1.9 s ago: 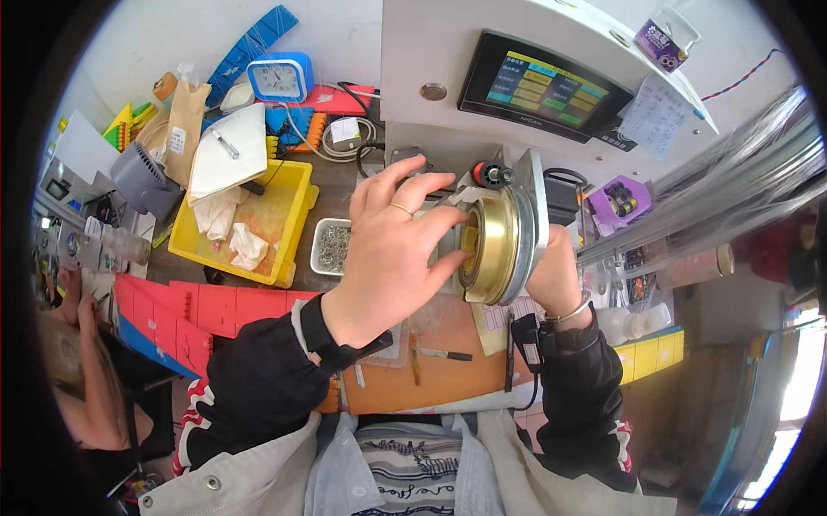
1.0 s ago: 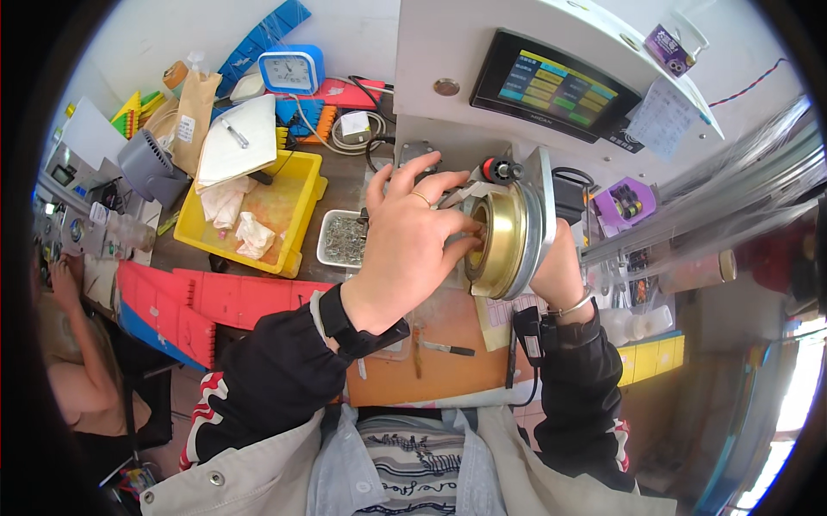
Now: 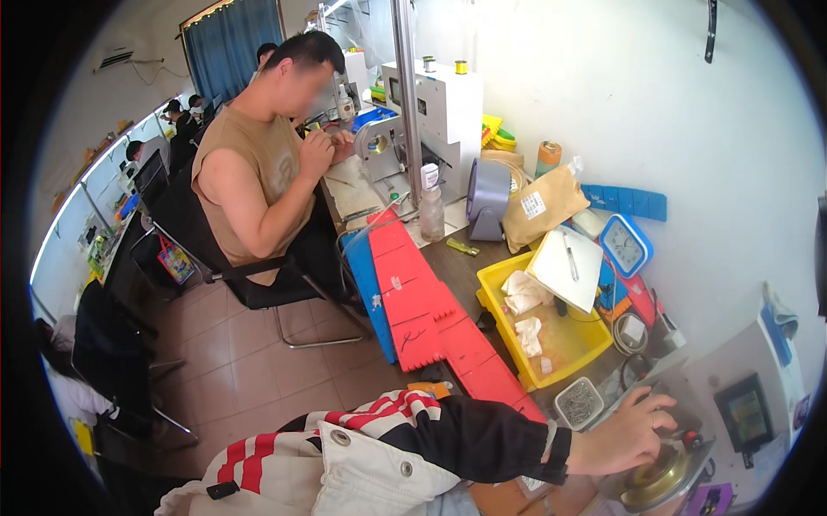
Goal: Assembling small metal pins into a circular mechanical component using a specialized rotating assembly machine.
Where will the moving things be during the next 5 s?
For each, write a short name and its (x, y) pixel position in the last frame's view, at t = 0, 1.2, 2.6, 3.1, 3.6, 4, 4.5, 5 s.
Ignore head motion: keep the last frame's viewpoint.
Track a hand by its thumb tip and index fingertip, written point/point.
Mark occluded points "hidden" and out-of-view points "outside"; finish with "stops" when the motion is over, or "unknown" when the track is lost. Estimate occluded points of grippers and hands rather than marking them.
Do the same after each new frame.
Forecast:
left hand: (646, 461)/(642, 460) (619, 422)/(624, 420) (601, 424)/(633, 413) (600, 420)/(626, 413) (597, 419)/(625, 413) (597, 420)/(626, 411) (595, 425)/(630, 414) (597, 416)/(628, 391)

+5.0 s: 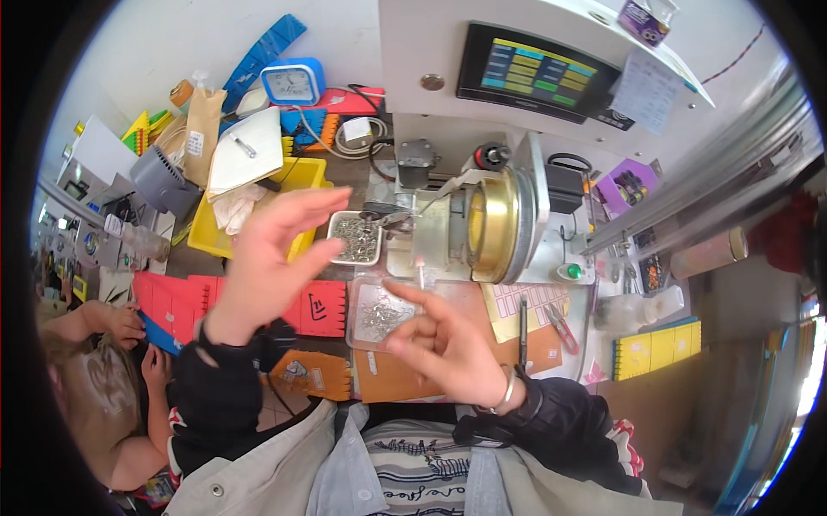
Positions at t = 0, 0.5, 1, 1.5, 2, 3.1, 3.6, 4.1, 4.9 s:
thin brush with white stem and brown handle: (425, 314) (425, 314) (425, 314) (425, 314) (425, 314) (425, 314) (437, 324) (461, 328) (463, 324)
left hand: (333, 246)/(340, 192) (323, 162)/(335, 164) (420, 211)/(432, 207) (416, 284)/(411, 273) (408, 198)/(422, 181) (415, 284)/(423, 275) (404, 264)/(410, 266) (396, 259)/(403, 259) (398, 262)/(408, 264)
right hand: (390, 356)/(386, 293) (414, 226)/(411, 210) (432, 211)/(425, 212) (424, 248)/(412, 245) (430, 215)/(425, 218) (430, 328)/(431, 316) (451, 348)/(432, 328) (476, 348)/(466, 333) (475, 343)/(466, 329)

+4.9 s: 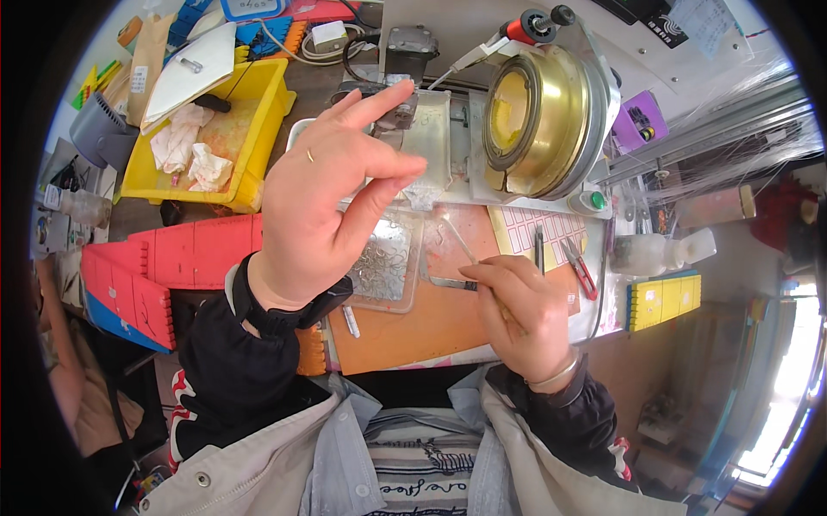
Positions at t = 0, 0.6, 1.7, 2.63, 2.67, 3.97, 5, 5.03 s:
thin brush with white stem and brown handle: (476, 262) (507, 243) (423, 252) stops
left hand: (393, 169)/(411, 168) (407, 180)/(425, 178) (387, 173)/(403, 177) (387, 173)/(398, 174) (391, 176)/(401, 177) (404, 183)/(416, 180) stops
right hand: (489, 288)/(479, 268) (529, 307)/(512, 281) (478, 262)/(462, 221) (572, 249)/(596, 201) (573, 251)/(599, 203) (553, 282)/(566, 248) stops

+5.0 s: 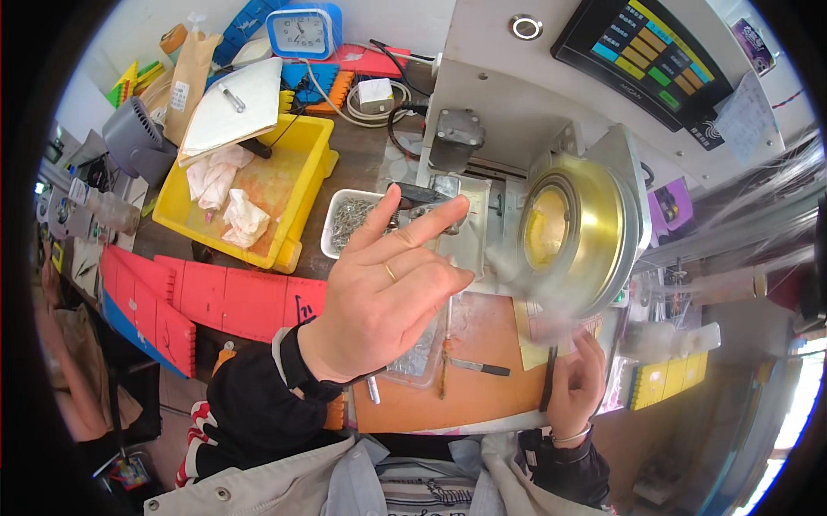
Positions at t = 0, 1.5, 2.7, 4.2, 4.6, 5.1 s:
long black tweezers: (549, 372) (549, 372) (593, 381) (616, 385) (584, 420) (567, 308)
left hand: (443, 282)/(456, 283) (443, 282)/(455, 284) (429, 261)/(440, 266) (451, 293)/(461, 299) (451, 313)/(468, 299) (453, 321)/(471, 299)
right hand: (561, 361)/(575, 334) (559, 362)/(569, 338) (586, 386)/(580, 356) (607, 413)/(640, 371) (558, 422)/(600, 411) (546, 285)/(556, 273)

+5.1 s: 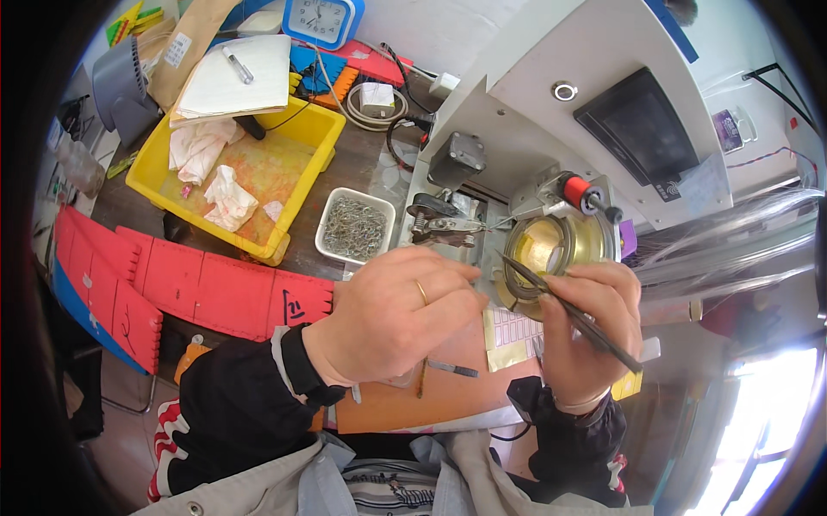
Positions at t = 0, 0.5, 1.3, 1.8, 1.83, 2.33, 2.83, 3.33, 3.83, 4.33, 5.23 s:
long black tweezers: (569, 310) (560, 287) (611, 395) (496, 359) stops
red thread snips: (546, 361) (546, 361) (546, 361) (546, 361) (546, 361) (546, 361) (546, 361) (548, 360) (550, 394) (487, 315) (482, 278)
left hand: (452, 322)/(473, 303) (453, 323)/(474, 302) (451, 329)/(472, 323) (199, 174)/(218, 143) (195, 175)/(214, 143) (202, 171)/(203, 151) (714, 268)/(741, 205) (454, 193)/(495, 153) (439, 217)/(442, 201) (461, 218)/(450, 213) (486, 219)/(474, 221)
right hand: (537, 294)/(554, 284) (527, 270)/(541, 258) (596, 387)/(602, 381) (550, 375)/(549, 354) (549, 374)/(549, 353) (561, 379)/(567, 363) (596, 382)/(606, 367) (542, 362)/(546, 355) (544, 376)/(519, 367) (498, 278)/(459, 309) (492, 257)/(470, 294)

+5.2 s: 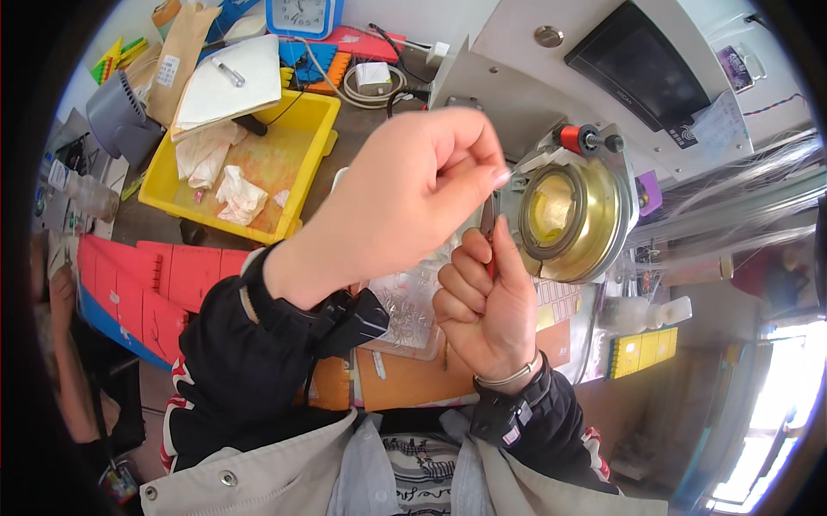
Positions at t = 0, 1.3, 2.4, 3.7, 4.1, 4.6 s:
red thread snips: (492, 239) hidden (579, 328) stops
left hand: (487, 176)/(475, 179) (219, 168)/(216, 127) (398, 170)/(401, 171) outside/(564, 46) (600, 124)/(574, 126) (591, 139)/(571, 122)
right hand: (504, 217)/(483, 256) (570, 342)/(572, 308) (478, 181)/(470, 190) (469, 189)/(465, 196) (468, 195)/(462, 200) (478, 232)/(474, 237)

